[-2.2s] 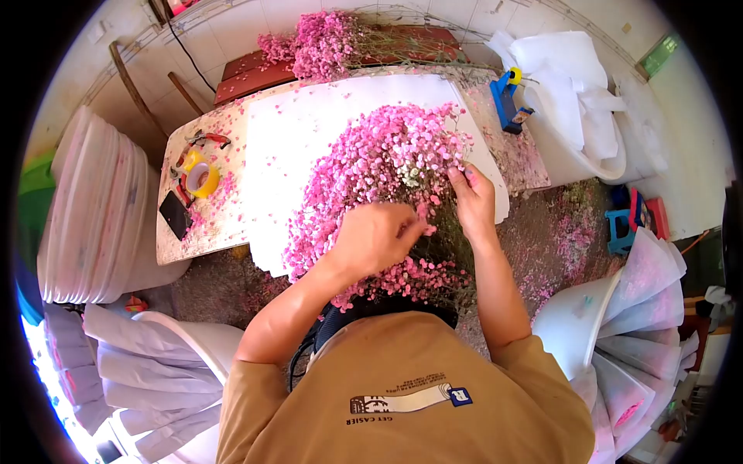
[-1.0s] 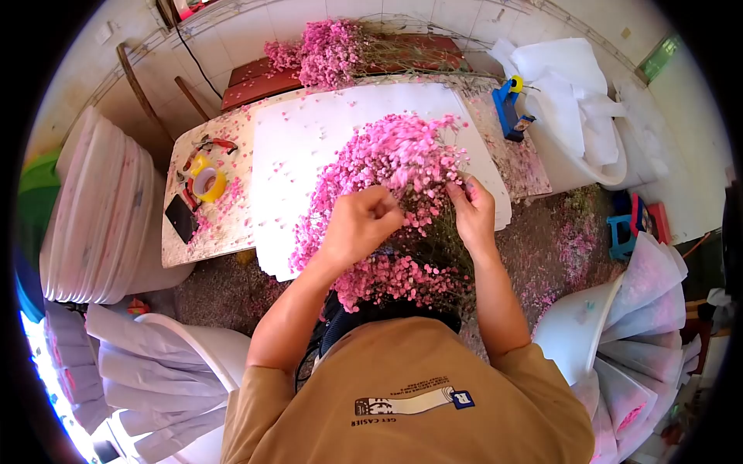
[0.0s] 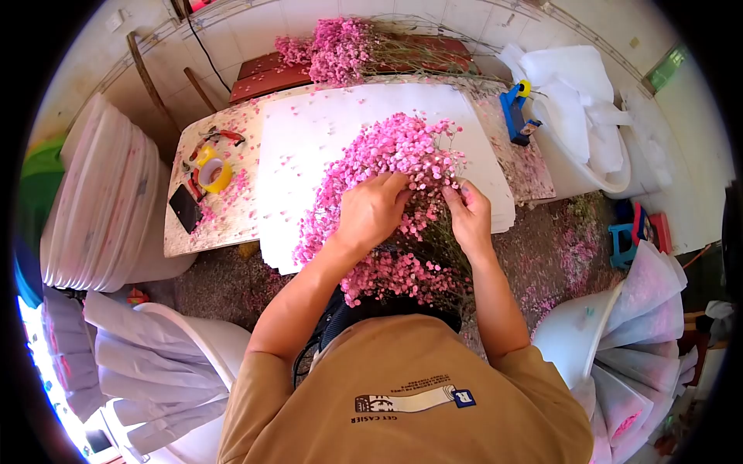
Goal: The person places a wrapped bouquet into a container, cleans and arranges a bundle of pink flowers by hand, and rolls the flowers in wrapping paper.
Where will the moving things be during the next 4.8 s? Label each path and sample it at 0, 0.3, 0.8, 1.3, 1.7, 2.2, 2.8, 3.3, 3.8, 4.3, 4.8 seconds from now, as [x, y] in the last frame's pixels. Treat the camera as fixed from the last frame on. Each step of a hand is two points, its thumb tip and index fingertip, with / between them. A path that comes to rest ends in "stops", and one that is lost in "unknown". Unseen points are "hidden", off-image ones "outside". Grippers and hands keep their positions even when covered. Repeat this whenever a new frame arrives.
left hand: [407, 193]/[405, 182] [375, 199]/[377, 201] [369, 212]/[374, 203] [390, 205]/[382, 204] [337, 180]/[341, 179] [280, 239]/[279, 239] [404, 223]/[394, 222] [296, 265]/[309, 260] [351, 281]/[357, 269] [360, 250]/[351, 249] [268, 300]/[261, 296]
right hand: [445, 188]/[446, 179] [444, 188]/[447, 178] [439, 191]/[442, 179] [435, 194]/[440, 182] [429, 204]/[436, 189] [400, 276]/[395, 245] [387, 291]/[379, 268] [385, 288]/[375, 259] [383, 290]/[371, 266] [382, 287]/[373, 261] [410, 266]/[403, 236]

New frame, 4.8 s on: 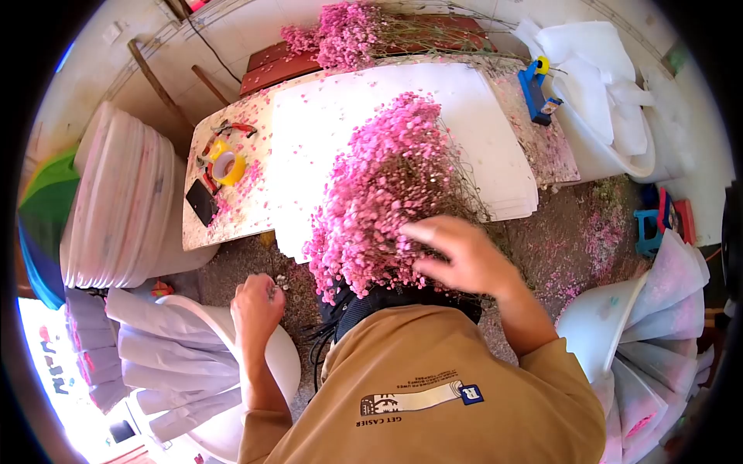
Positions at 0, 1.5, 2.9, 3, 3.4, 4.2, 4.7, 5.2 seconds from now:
large bundle of pink flowers: [389, 197] [422, 183] [432, 224] [433, 226] [430, 224] [435, 219] [428, 227] [428, 222]
left hand: [281, 291]/[274, 286] [381, 286]/[376, 259] [348, 232]/[350, 219] [363, 233]/[364, 216] [411, 247]/[414, 235] [443, 231]/[438, 224] [331, 226]/[338, 237] [422, 235]/[417, 242]
right hand: [421, 256]/[413, 224] [459, 176]/[475, 128] [467, 267]/[469, 219] [464, 268]/[464, 218] [456, 272]/[456, 219] [448, 268]/[451, 209] [450, 266]/[464, 200] [449, 270]/[456, 204]

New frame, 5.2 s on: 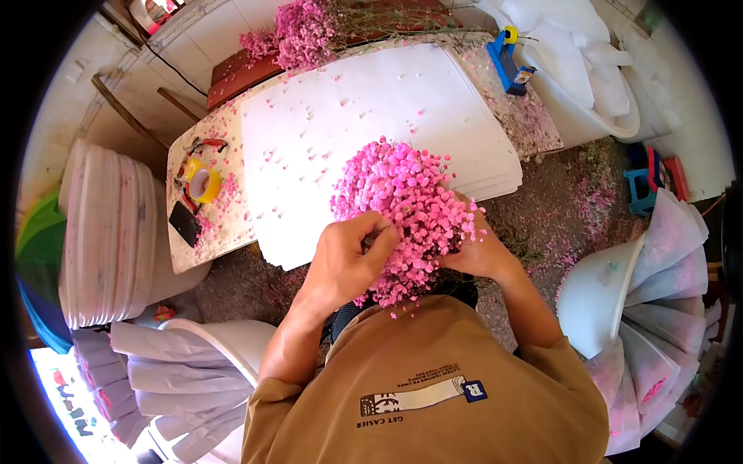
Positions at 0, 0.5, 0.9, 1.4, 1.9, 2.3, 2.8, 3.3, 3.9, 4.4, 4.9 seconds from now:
large bundle of pink flowers: [403, 216] [402, 215] [400, 218] [397, 216] [399, 214] [398, 218] [402, 214] [416, 202] [450, 189] [352, 150] [342, 173]
left hand: [395, 232]/[391, 240] [389, 245]/[392, 232] [356, 235]/[359, 239] [396, 279]/[389, 262] [383, 263]/[378, 257] [366, 258]/[361, 255] [400, 211]/[401, 200] [341, 288]/[334, 268] [419, 266]/[413, 217] [335, 213]/[334, 188] [290, 171]/[294, 168]
right hand: [434, 260]/[432, 192] [433, 260]/[434, 189] [433, 255]/[433, 192] [430, 255]/[432, 195] [432, 254]/[435, 192] [429, 253]/[428, 198] [432, 253]/[433, 192] [462, 226]/[470, 170] [505, 206]/[508, 166] [415, 181]/[390, 115] [390, 210]/[358, 170]

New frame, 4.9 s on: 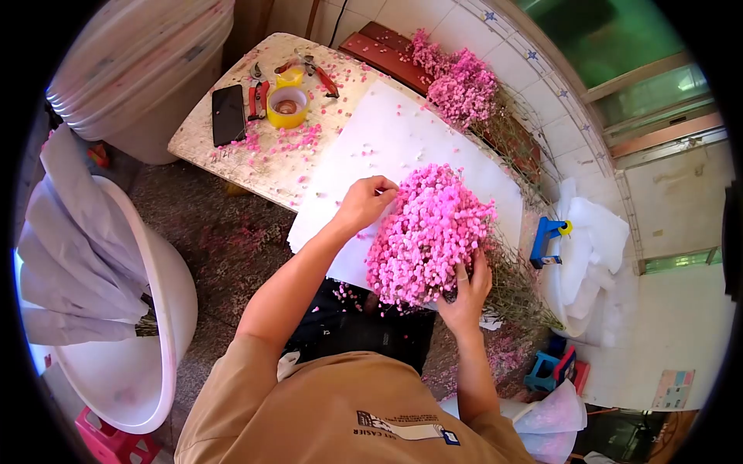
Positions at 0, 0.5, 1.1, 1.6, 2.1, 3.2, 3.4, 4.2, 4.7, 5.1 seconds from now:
large bundle of pink flowers: [433, 239] [436, 239] [434, 240] [434, 240] [435, 242] [436, 242] [442, 244] [450, 249] [459, 253] [451, 253]
left hand: [395, 194]/[395, 192] [410, 189]/[408, 192] [417, 188]/[416, 184] [414, 164]/[416, 169] [424, 168]/[424, 169] [427, 193]/[423, 189] [438, 238]/[441, 226] [443, 253]/[434, 253] [433, 242]/[427, 240] [449, 228]/[451, 231]
right hand: [436, 291]/[460, 256] [433, 292]/[456, 262] [429, 289]/[455, 264] [428, 289]/[455, 265] [429, 289]/[455, 265] [428, 288]/[454, 266] stops

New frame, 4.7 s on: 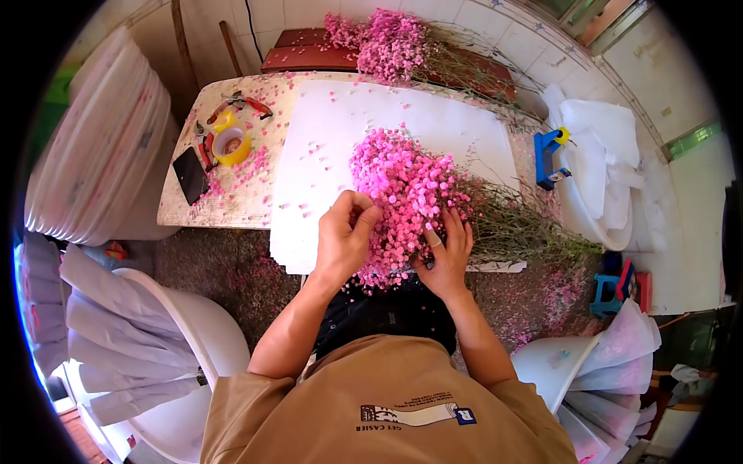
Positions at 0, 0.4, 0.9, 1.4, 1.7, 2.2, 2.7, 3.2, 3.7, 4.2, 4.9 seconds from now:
large bundle of pink flowers: [420, 209] [421, 210] [421, 209] [418, 207] [415, 209] [415, 208] [402, 204] [395, 205] [394, 206] [407, 206] [395, 206]
left hand: [376, 210]/[369, 210] [373, 191]/[379, 192] [382, 201]/[375, 189] [372, 194]/[374, 192] [344, 203]/[340, 198] [401, 224]/[396, 219] [347, 245]/[351, 242] [353, 191]/[353, 191] [356, 189]/[360, 185] [335, 183]/[338, 184] [359, 200]/[360, 197]
right hand: [419, 258]/[426, 228] [420, 257]/[426, 228] [419, 257]/[426, 230] [418, 256]/[425, 227] [418, 256]/[425, 226] [418, 256]/[425, 225] [440, 270]/[459, 205] [435, 261]/[445, 208] [437, 261]/[445, 213] stops

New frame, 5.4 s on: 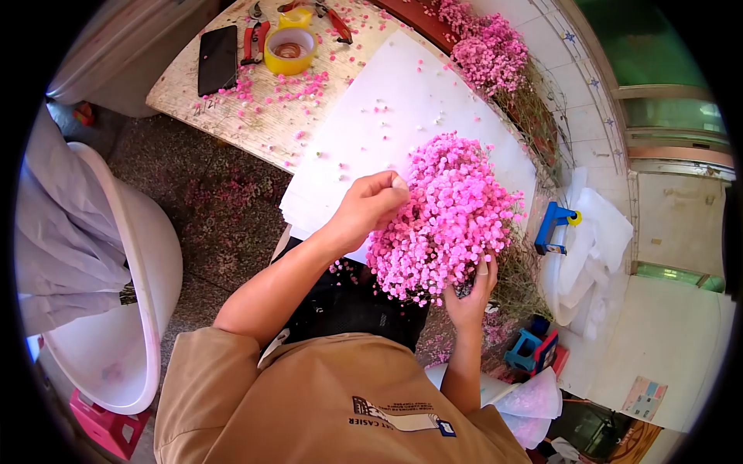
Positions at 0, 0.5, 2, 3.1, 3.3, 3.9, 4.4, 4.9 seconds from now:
large bundle of pink flowers: [448, 223] [449, 224] [460, 227] [447, 193] [450, 198] [450, 198] [457, 199] [427, 184]
left hand: [409, 194]/[408, 202] [404, 235]/[402, 232] [361, 292]/[372, 279] [421, 318]/[436, 289] [433, 315]/[451, 290] [486, 334]/[498, 324] [541, 315]/[561, 308] [538, 308]/[543, 304]
right hand: [446, 280]/[483, 250] [445, 280]/[481, 251] [503, 290]/[551, 249] [451, 236]/[491, 175] [493, 260]/[535, 217] [540, 288]/[534, 285] [548, 298]/[545, 296] [506, 279]/[527, 273]

